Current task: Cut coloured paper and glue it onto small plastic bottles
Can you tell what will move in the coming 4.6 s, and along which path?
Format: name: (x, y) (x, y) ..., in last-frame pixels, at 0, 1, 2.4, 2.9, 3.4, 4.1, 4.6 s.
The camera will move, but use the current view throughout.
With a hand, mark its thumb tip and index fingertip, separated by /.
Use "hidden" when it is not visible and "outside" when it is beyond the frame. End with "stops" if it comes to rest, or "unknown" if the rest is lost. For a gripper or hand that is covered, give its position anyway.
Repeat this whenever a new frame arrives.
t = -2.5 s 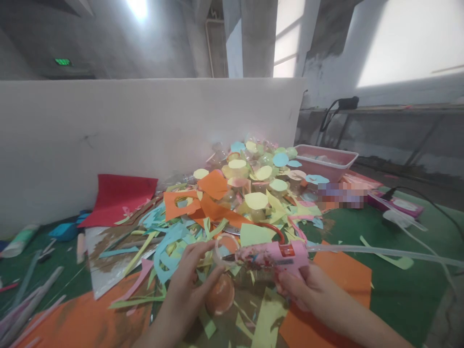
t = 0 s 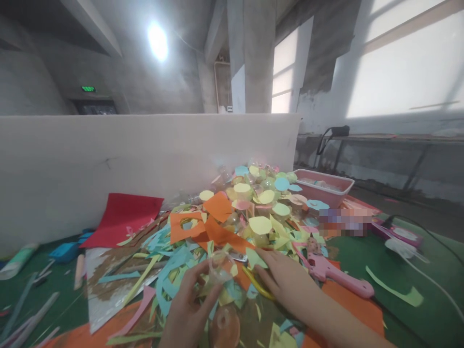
small clear plastic bottle: (220, 269) (227, 276) (225, 281) (220, 284) hidden hidden (227, 277)
light green paper piece: (255, 258) (238, 256) (232, 263) (232, 267) (231, 270) (236, 272) (257, 276)
left hand: (218, 281)/(214, 265) (223, 286)/(220, 269) (223, 290)/(220, 272) (222, 289)/(219, 271) (223, 290)/(221, 272) (225, 291)/(222, 272) (228, 287)/(226, 263)
right hand: (258, 265)/(252, 255) (244, 266)/(230, 250) (246, 284)/(230, 263) (244, 289)/(227, 271) (232, 333)/(224, 267) (240, 337)/(234, 256) (304, 257)/(282, 232)

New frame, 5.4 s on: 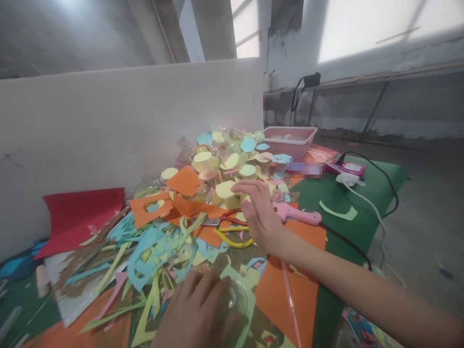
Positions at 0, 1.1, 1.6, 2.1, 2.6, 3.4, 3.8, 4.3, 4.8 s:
small clear plastic bottle: (229, 297) hidden (162, 241) (151, 242) (150, 246) (162, 245) (165, 245) stops
light green paper piece: (239, 302) hidden (166, 238) (155, 237) (154, 241) (166, 240) stops
scissors with red and yellow handles: (225, 226) (224, 228) (221, 223) (221, 220) (210, 242) (212, 239) (214, 240) stops
right hand: (244, 200)/(231, 193) (231, 235)/(236, 225) (235, 227)/(234, 224) (210, 244)/(223, 235) (201, 269)/(205, 246) (204, 260)/(222, 257) (209, 262)/(219, 257) (214, 269)/(216, 257) (206, 264)/(228, 259)

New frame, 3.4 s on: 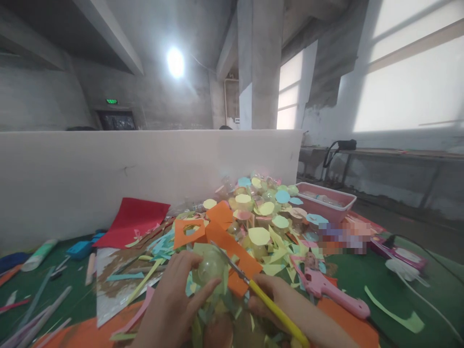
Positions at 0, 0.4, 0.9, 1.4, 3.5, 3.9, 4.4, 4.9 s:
small clear plastic bottle: (210, 270) (214, 272) (213, 275) (215, 275) (216, 268) (215, 265) (219, 270) (222, 272)
light green paper piece: (214, 267) (216, 269) (216, 269) (217, 266) (219, 259) (219, 257) (222, 262) (223, 264)
scissors with red and yellow handles: (251, 282) (252, 284) (254, 287) (255, 286) (259, 284) stops
left hand: (215, 277)/(203, 271) (217, 280)/(208, 270) (217, 282)/(209, 273) (213, 281)/(213, 262) (209, 284)/(229, 269) (210, 281)/(228, 266) (209, 289)/(234, 273) (204, 293)/(234, 282)
right hand: (243, 303)/(254, 308) (246, 307)/(251, 306) (252, 318)/(248, 306) (244, 308)/(261, 313) (253, 307)/(264, 310) (253, 305)/(267, 311) (253, 299)/(267, 314) (255, 305)/(265, 310)

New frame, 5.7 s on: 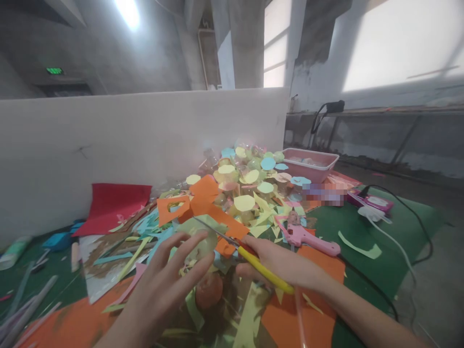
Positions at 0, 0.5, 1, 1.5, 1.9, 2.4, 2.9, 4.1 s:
small clear plastic bottle: (199, 247) (196, 243) (196, 240) (202, 241) (204, 240) (200, 240) (198, 238) (203, 234)
left hand: (181, 264)/(208, 257) (180, 265)/(207, 259) (177, 264)/(205, 256) (187, 267)/(210, 261) (196, 271)/(210, 266) (200, 270)/(212, 261) (194, 262)/(200, 239) (172, 267)/(211, 241)
right hand: (231, 273)/(242, 262) (233, 273)/(243, 264) (231, 266)/(251, 269) (234, 266)/(248, 269) (235, 273)/(239, 267) (232, 264)/(254, 266) stops

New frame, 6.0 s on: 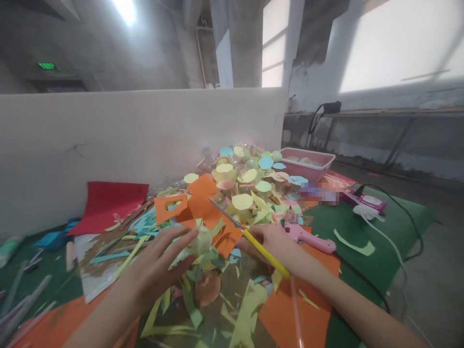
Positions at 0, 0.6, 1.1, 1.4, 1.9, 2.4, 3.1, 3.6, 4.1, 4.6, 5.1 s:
small clear plastic bottle: (199, 242) (196, 246) (218, 248) (227, 258) (224, 255) (229, 261) (235, 243) (232, 245) (238, 245) (240, 244) (237, 238)
light green paper piece: (202, 240) (197, 244) (220, 246) (228, 256) (226, 254) (230, 260) (236, 242) (233, 244) (238, 244) (240, 243) (237, 238)
scissors with red and yellow handles: (244, 232) (241, 235) (241, 248) stops
small plastic bottle with orange paper: (207, 288) (207, 288) (207, 288) hidden hidden hidden (208, 288) (218, 288) (225, 290) stops
left hand: (188, 251)/(198, 235) (195, 249)/(194, 234) (210, 261)/(212, 238) (214, 274)/(226, 254) (209, 272)/(226, 253) (217, 276)/(231, 253) (205, 287)/(208, 285) (215, 295)/(218, 285) (227, 299)/(234, 282) stops
right hand: (233, 243)/(255, 254) (244, 245)/(254, 242) (234, 246)/(225, 243) (234, 252)/(215, 253) (232, 268)/(211, 252) (227, 274)/(219, 263) (234, 247)/(228, 242) (233, 241)/(234, 232) (235, 237)/(237, 228) (238, 235)/(240, 230) (237, 230)/(240, 223)

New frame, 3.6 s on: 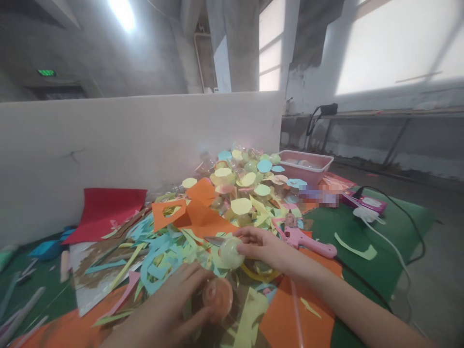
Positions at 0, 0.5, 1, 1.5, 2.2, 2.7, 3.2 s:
pink hot glue gun: (300, 239) (300, 239) (300, 239) (300, 239) (300, 239) (300, 239) (308, 229)
small clear plastic bottle: (232, 252) (237, 251) (240, 251) (237, 244) (214, 236) stops
light green paper piece: (233, 251) (237, 250) (240, 250) (237, 244) (214, 236) (213, 240) (213, 240)
small plastic bottle with orange paper: (218, 299) (224, 300) (225, 298) (224, 299) (226, 304) (230, 297) (231, 290)
left hand: (215, 305)/(218, 294) (227, 309)/(234, 291) (230, 309)/(233, 293) (229, 310)/(234, 292) (225, 325)/(230, 301) (235, 306)/(239, 289) (236, 300)/(237, 280)
right hand: (232, 248)/(233, 238) (235, 243)/(236, 233) (238, 241)/(239, 236) (237, 236)/(240, 229) (214, 225)/(217, 218) (304, 241)/(301, 227) (313, 236)/(307, 227)

